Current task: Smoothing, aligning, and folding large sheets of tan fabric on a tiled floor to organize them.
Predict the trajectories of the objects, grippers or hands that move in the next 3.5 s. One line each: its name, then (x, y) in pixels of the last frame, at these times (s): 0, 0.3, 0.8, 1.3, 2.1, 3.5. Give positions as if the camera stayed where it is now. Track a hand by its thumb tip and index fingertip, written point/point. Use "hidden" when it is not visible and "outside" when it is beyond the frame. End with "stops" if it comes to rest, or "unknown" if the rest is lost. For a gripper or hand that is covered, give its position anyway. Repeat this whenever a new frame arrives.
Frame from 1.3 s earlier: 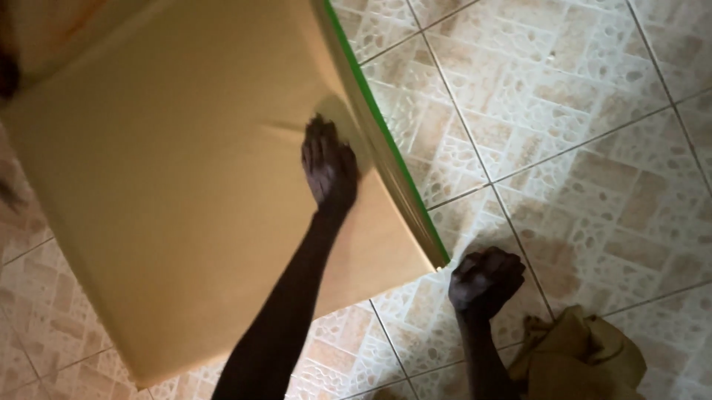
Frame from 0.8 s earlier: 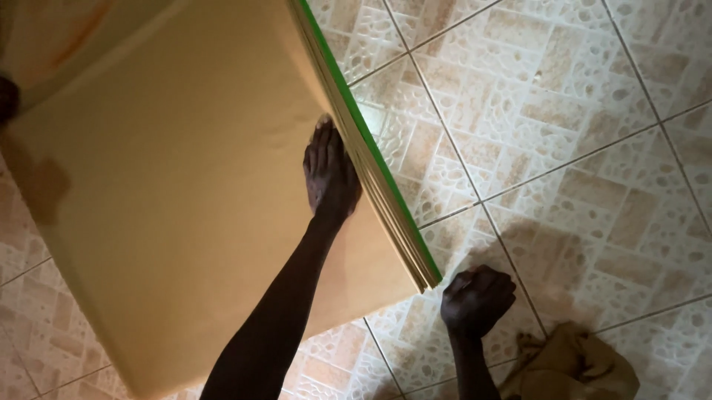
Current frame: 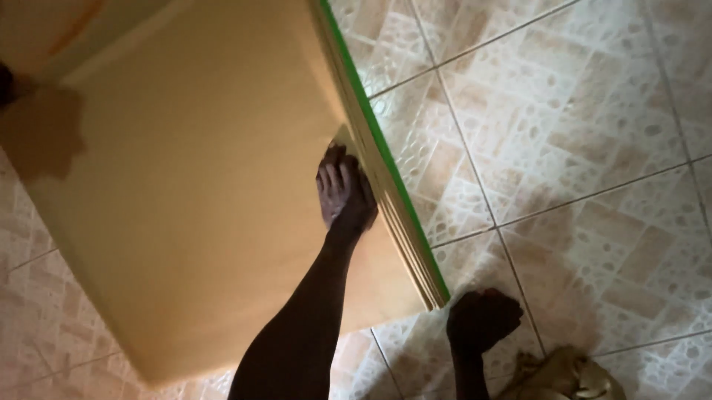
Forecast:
large folded tan fabric with green edge: (217, 194) (206, 181) (205, 174) (207, 180) (211, 188) (201, 177)
left hand: (361, 178)/(353, 169) (360, 173)/(344, 161) (360, 172)/(338, 156) (369, 187)/(348, 163) (370, 181)/(348, 163) (352, 177)/(342, 159)
right hand: (463, 277)/(473, 270) (360, 161)/(369, 155) (322, 121)/(325, 110) (367, 185)/(364, 167) (360, 157)/(349, 140) unknown

